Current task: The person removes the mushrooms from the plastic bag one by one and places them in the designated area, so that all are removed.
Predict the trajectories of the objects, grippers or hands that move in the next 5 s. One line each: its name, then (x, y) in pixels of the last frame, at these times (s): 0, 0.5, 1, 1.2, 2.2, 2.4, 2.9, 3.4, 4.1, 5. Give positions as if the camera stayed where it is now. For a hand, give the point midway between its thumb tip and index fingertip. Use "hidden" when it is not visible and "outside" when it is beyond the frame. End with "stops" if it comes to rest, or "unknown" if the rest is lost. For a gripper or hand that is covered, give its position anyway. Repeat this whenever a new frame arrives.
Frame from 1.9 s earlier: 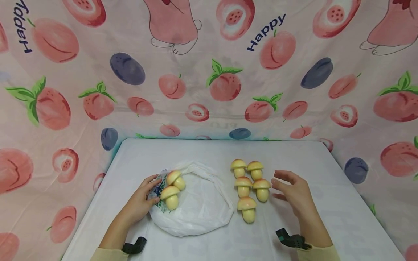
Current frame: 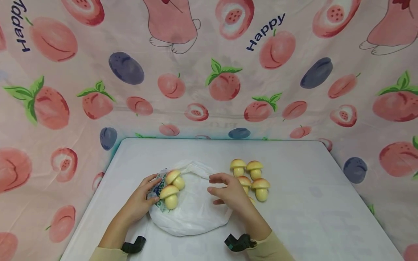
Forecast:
yellow toy mushroom: (169, 196) (169, 196) (169, 196) (169, 196) (169, 196) (169, 196) (169, 196) (169, 196) (171, 196) (181, 195)
right hand: (210, 183) (197, 186) (188, 189) (186, 188) (176, 192) (175, 191) (173, 190) (173, 190) (174, 190) (184, 189)

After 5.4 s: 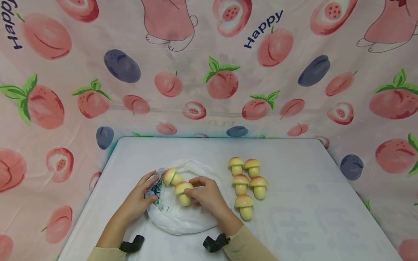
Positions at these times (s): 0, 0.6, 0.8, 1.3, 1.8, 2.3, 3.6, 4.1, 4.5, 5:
yellow toy mushroom: (184, 193) (192, 191) (194, 190) (200, 190) (207, 189) (213, 190) (243, 191) (254, 193) (262, 196) (266, 201)
right hand: (187, 187) (195, 185) (198, 184) (204, 183) (211, 183) (218, 183) (249, 184) (259, 186) (266, 189) (270, 195)

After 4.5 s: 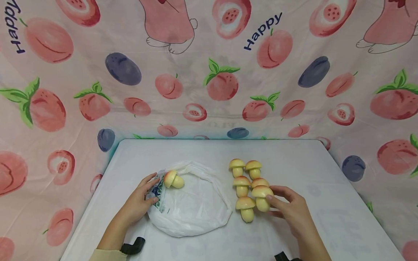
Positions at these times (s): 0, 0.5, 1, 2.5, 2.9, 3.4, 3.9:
yellow toy mushroom: (263, 197) (267, 203) (267, 208) stops
right hand: (267, 190) (271, 196) (271, 201) (275, 199) (277, 192) (273, 184) (262, 177)

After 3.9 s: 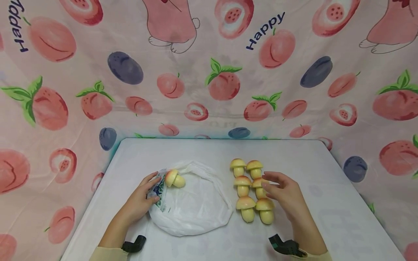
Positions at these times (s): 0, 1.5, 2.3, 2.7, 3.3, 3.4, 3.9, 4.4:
right hand: (263, 177) (214, 173) (199, 176) (194, 175) (188, 175) (187, 175) (183, 173) (181, 172)

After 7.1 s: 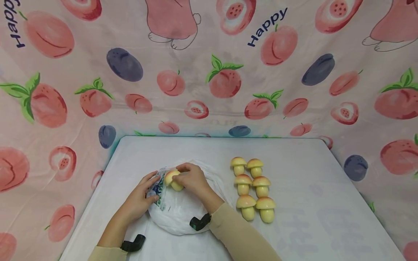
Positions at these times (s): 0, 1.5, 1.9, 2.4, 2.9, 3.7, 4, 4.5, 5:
yellow toy mushroom: (174, 179) (187, 176) (195, 175) (205, 172) (214, 171) (231, 172) (238, 171) (252, 172) (265, 173)
right hand: (176, 173) (189, 170) (197, 168) (208, 166) (217, 166) (234, 165) (242, 165) (255, 165) (270, 165)

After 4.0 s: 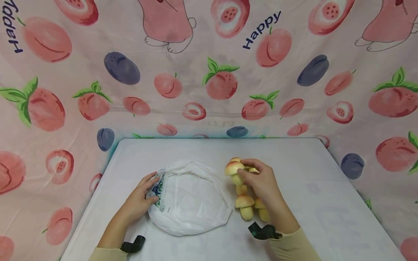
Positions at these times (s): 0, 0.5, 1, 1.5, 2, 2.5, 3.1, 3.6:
yellow toy mushroom: (236, 172) (249, 172) (262, 173) (274, 173) (279, 178) (280, 184) (278, 187) (278, 187)
right hand: (239, 165) (252, 165) (267, 165) (279, 166) (283, 170) (284, 177) (282, 180) (282, 181)

